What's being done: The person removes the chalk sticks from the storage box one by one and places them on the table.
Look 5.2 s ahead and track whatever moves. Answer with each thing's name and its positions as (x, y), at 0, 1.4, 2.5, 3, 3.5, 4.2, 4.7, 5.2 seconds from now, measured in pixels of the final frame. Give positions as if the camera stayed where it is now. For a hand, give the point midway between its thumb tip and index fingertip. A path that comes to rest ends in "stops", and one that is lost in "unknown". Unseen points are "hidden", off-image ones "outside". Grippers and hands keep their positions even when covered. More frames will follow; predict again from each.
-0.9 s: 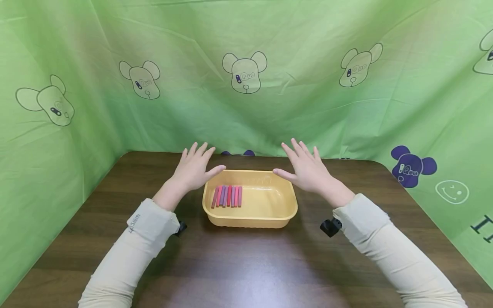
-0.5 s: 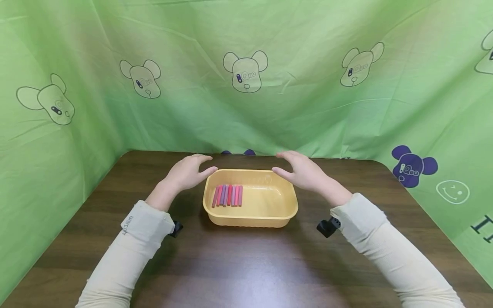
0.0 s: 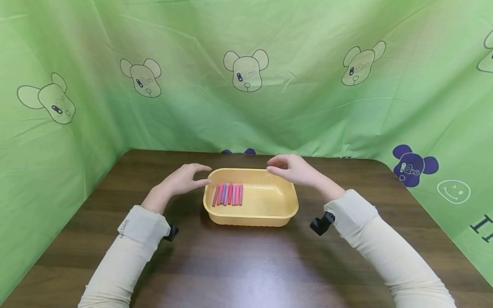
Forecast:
left hand: (224, 176) (223, 186) unknown
right hand: (281, 167) (262, 174) (257, 188) (256, 195) stops

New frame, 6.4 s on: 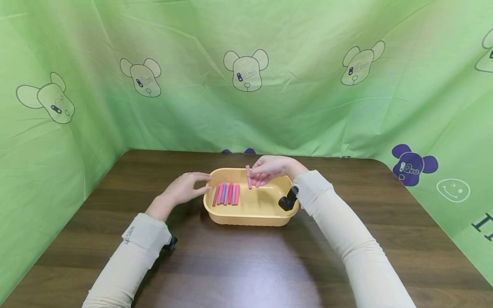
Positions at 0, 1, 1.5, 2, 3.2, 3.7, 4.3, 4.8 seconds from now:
pale pink chalk stick: (249, 177) (268, 178) (281, 181) (301, 184) (301, 199) (301, 199) hidden hidden
right hand: (262, 178) (281, 180) (295, 183) (314, 187) (314, 201) (314, 200) (315, 194) (312, 184)

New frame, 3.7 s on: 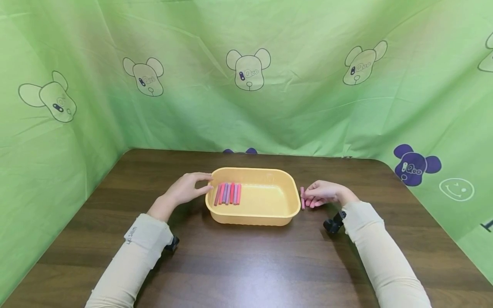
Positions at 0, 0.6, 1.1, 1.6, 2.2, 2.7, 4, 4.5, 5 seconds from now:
right hand: (316, 199) (318, 193) (314, 183) (305, 176) (279, 172) (270, 174) (251, 187) (251, 194) (249, 194)

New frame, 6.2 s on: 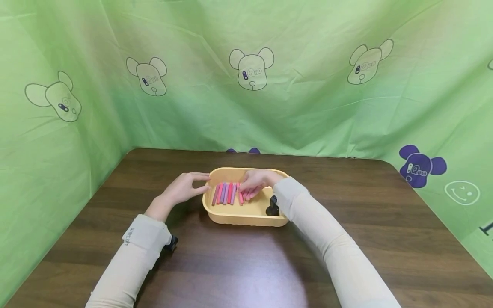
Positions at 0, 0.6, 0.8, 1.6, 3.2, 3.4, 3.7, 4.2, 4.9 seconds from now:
bright pink chalk stick: (240, 193) (247, 179) (251, 177) (269, 176) (305, 193) (304, 195) (303, 196) stops
right hand: (253, 193) (261, 180) (264, 179) (283, 179) (319, 195) (317, 196) (316, 198) (315, 199) (317, 194)

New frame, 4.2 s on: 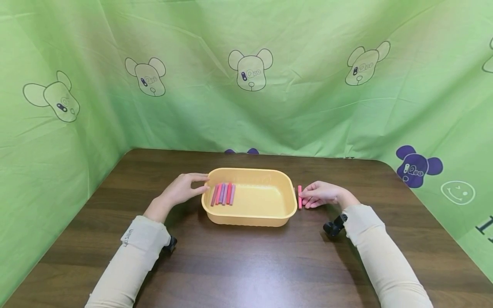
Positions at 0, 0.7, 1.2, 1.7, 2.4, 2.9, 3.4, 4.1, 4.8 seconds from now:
right hand: (313, 199) (315, 194) (311, 184) (295, 176) (269, 179) (261, 180) (256, 184) (250, 192) (249, 194)

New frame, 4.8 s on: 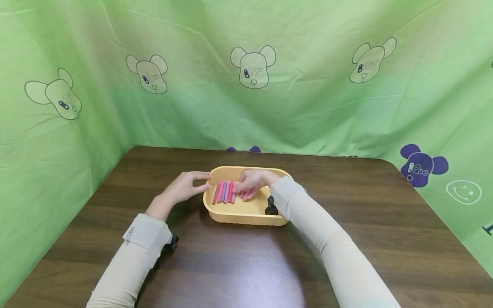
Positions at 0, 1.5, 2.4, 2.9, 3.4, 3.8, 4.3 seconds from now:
lilac chalk stick: (234, 192) (236, 194) (241, 186) (244, 182) (252, 180) (259, 180) (268, 178)
right hand: (250, 193) (250, 194) (255, 186) (258, 182) (266, 180) (273, 181) (282, 180)

